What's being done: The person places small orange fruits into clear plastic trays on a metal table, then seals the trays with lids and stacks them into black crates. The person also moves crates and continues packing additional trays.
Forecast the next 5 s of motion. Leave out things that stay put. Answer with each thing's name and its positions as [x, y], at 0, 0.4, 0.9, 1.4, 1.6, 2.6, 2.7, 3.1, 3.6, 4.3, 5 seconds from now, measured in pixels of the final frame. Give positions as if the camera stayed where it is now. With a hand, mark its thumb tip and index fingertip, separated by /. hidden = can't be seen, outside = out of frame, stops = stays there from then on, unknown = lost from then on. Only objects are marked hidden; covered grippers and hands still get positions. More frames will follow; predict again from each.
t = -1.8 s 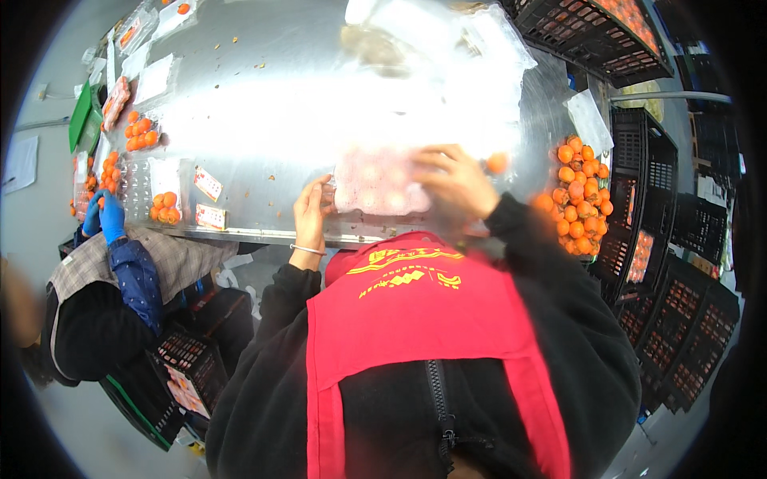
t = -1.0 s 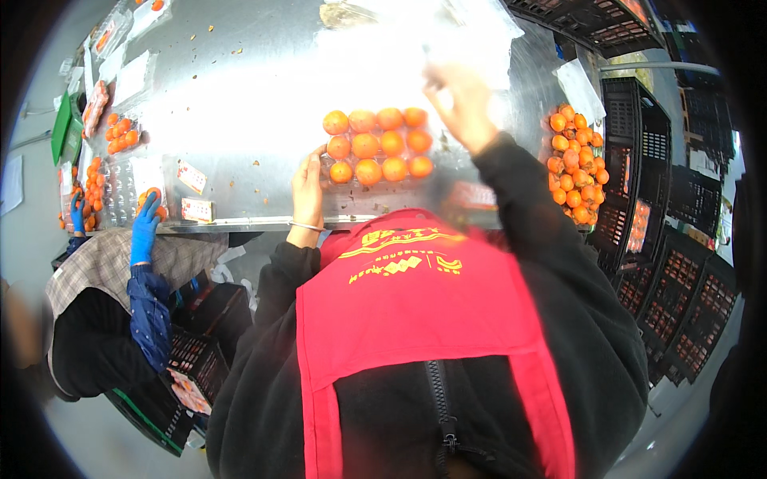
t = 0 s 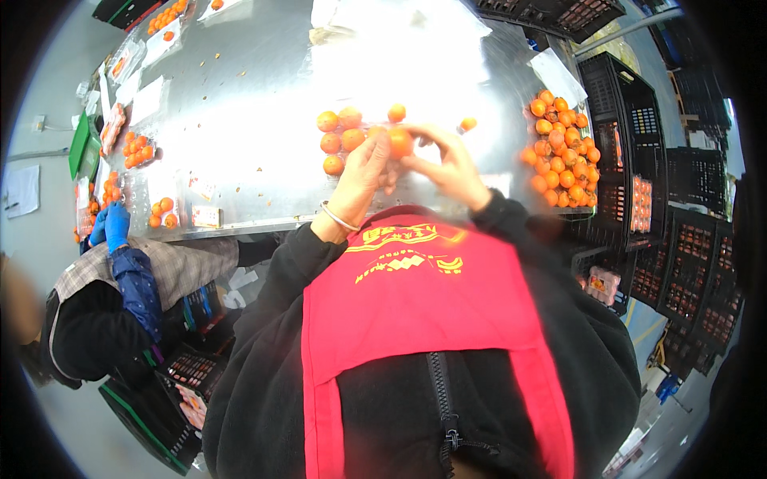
small orange fruit: [398, 143] [443, 141] [567, 121] hidden hidden hidden hidden hidden hidden hidden hidden
small orange fruit: [350, 117] [350, 117] [350, 117] [350, 117] [350, 116] [401, 152] [404, 151] [415, 157] [423, 152] [413, 154] [415, 148]
left hand: [381, 134]/[405, 143] [393, 154]/[406, 141] [354, 162]/[374, 162] [315, 174]/[314, 165] [319, 171]/[322, 163] [382, 143]/[401, 151] [386, 145]/[402, 150] [395, 148]/[393, 150] [411, 153]/[407, 155] [394, 148]/[392, 152] [381, 144]/[383, 140]
right hand: [405, 161]/[402, 132] [445, 154]/[453, 130] [556, 119]/[570, 121] [380, 127]/[371, 115] [362, 119]/[349, 112] [407, 171]/[411, 140] [408, 170]/[411, 140] [418, 158]/[403, 150] [434, 131]/[416, 146] [426, 140]/[411, 141] [419, 148]/[408, 139]

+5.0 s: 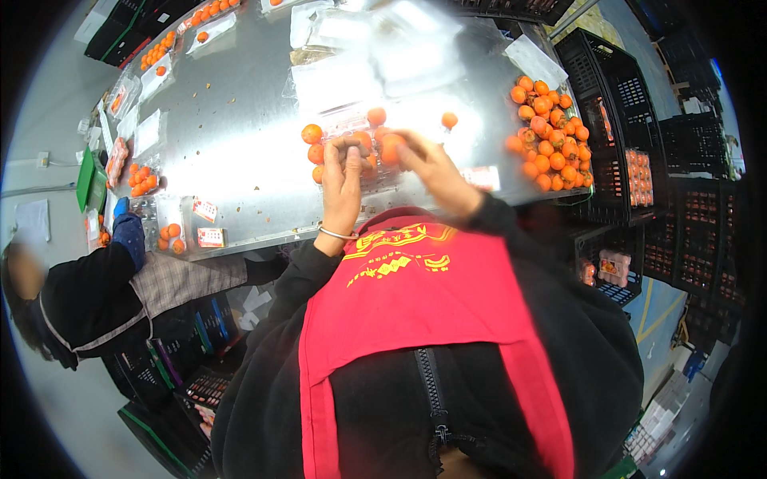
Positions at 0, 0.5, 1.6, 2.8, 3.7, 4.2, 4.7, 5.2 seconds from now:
small orange fruit: [391, 148] [385, 158] [390, 154] [453, 132] [430, 125] stops
left hand: [359, 149]/[362, 145] [368, 146]/[380, 151] [373, 159]/[370, 154] [364, 155]/[365, 151] [355, 156]/[358, 153] stops
right hand: [395, 148]/[386, 141] [392, 176]/[387, 140] [395, 170]/[387, 142] [453, 137]/[450, 123] [431, 133]/[428, 115] [435, 134]/[433, 118] [435, 132]/[435, 115] [396, 135]/[396, 122]

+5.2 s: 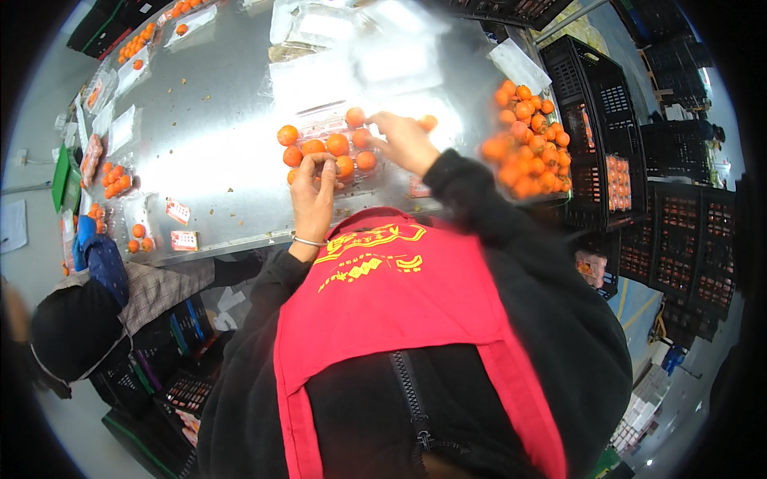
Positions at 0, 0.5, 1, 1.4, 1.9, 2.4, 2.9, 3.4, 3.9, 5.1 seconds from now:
small orange fruit: [361, 139] [356, 139] [371, 157] [524, 133] [557, 133] hidden hidden hidden hidden hidden
small orange fruit: [355, 117] [355, 117] [355, 117] [355, 117] [355, 117] [354, 115] [361, 115] [356, 159] [350, 151] [362, 145]
left hand: [330, 162]/[333, 159] [323, 155]/[339, 153] [349, 152]/[371, 149] [345, 153]/[359, 151] [320, 154]/[335, 153] [283, 171]/[294, 167] [309, 155]/[326, 151] [333, 135]/[361, 154] [330, 135]/[346, 157] [352, 162]/[347, 153]
right hand: [374, 138]/[375, 124] [368, 151]/[360, 128] [376, 173]/[374, 143] [516, 128]/[526, 126] [548, 132]/[556, 136] [367, 123]/[361, 109] [361, 127]/[362, 108] [364, 170]/[354, 142] [356, 165]/[353, 137] [363, 154]/[353, 136]

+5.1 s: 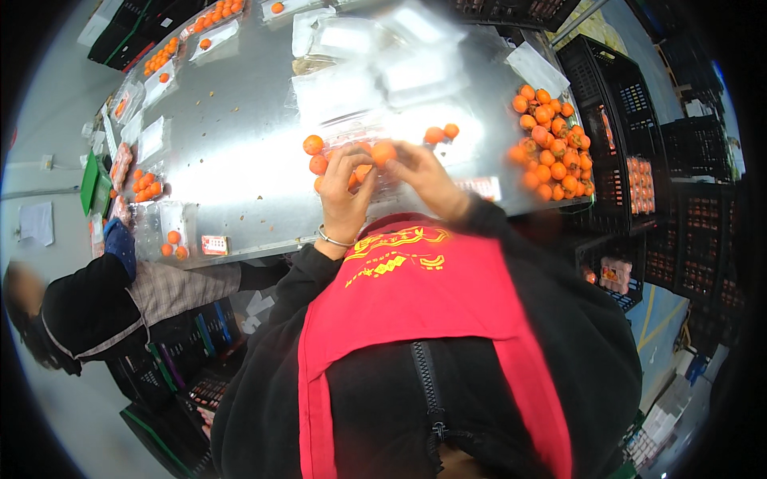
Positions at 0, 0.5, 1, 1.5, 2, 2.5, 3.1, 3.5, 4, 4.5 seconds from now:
small orange fruit: [383, 153] [429, 122] [405, 123] [408, 123] [408, 123] [408, 123] hidden hidden hidden hidden
left hand: [375, 170]/[369, 161] [337, 166]/[334, 157] [321, 171]/[321, 165] [365, 160]/[371, 154] [427, 253]/[435, 250] [443, 366]/[448, 367] [445, 437]/[445, 437] [449, 459]/[448, 459] [437, 462]/[436, 460] [421, 473]/[420, 473]
right hand: [384, 162]/[376, 145] [425, 129]/[430, 115] [406, 130]/[405, 112] [394, 241]/[395, 233] [379, 318]/[378, 302] [378, 373]/[380, 355] [383, 405]/[387, 393] [398, 429]/[402, 416] [389, 433]/[393, 422] [377, 447]/[380, 434]

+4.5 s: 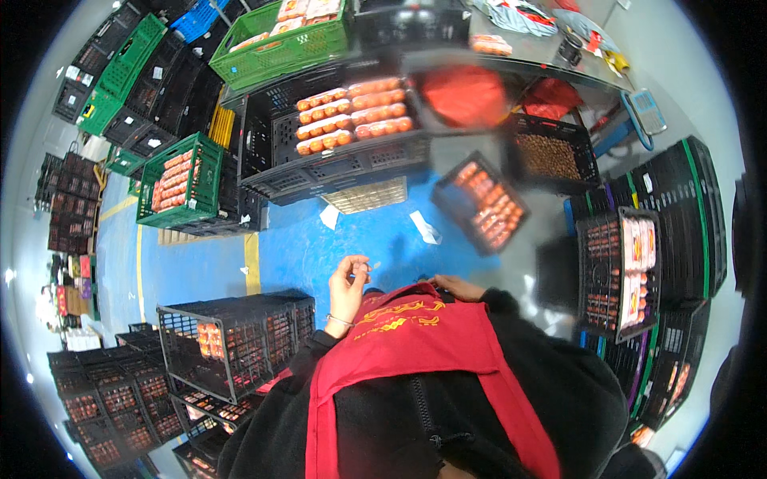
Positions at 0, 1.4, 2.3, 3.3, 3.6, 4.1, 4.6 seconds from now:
black crate of packed fruit trays: [336, 126] [336, 126] [336, 126] [331, 130] [337, 134] [353, 132] [337, 128]
left hand: [363, 266]/[365, 261] [311, 161]/[299, 162] [341, 137]/[339, 133] [262, 152]/[257, 161] [267, 146]/[265, 151] [271, 143]/[270, 151] [268, 151]/[265, 161]
right hand: [435, 277]/[429, 289] [437, 132]/[444, 122] [383, 126]/[382, 119] [430, 99]/[438, 107] [444, 100]/[449, 106] [467, 117]/[476, 113] [440, 105]/[447, 115]

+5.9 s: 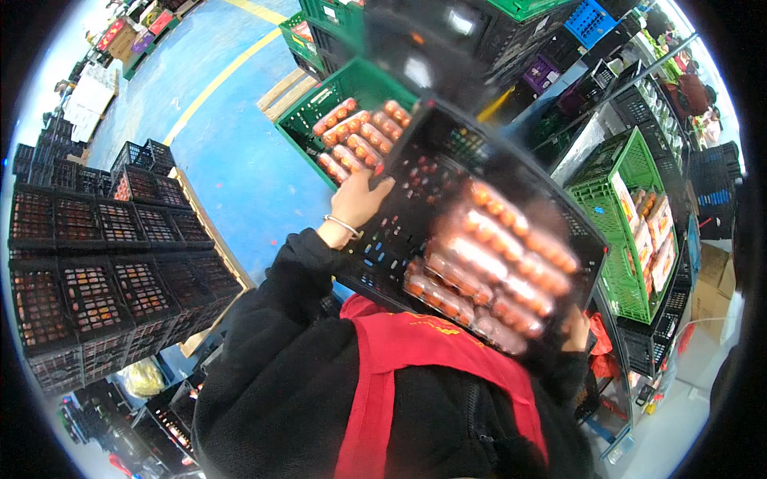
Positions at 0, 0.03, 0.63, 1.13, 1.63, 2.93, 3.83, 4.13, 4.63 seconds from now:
black crate of packed fruit trays: [473, 239] [470, 238] [404, 168] [380, 133] [387, 142] [427, 161] stops
black collapsible crate with white label: hidden hidden [538, 337] [538, 337] [538, 337] [538, 337] [538, 337] [539, 340] [549, 351]
left hand: [391, 184]/[376, 181] [385, 182]/[370, 182] [306, 82]/[295, 103] [297, 43]/[283, 62] [290, 35]/[275, 54] [505, 162]/[515, 147] [473, 288]/[477, 278] [524, 333]/[538, 325] [573, 313]/[585, 310]
right hand: [571, 308]/[571, 315] [570, 304]/[570, 311] [515, 240]/[512, 245] [462, 193]/[456, 193] [445, 196]/[448, 198] [463, 347]/[463, 342] [496, 412]/[490, 407] [508, 381]/[507, 378] [530, 339]/[536, 335]

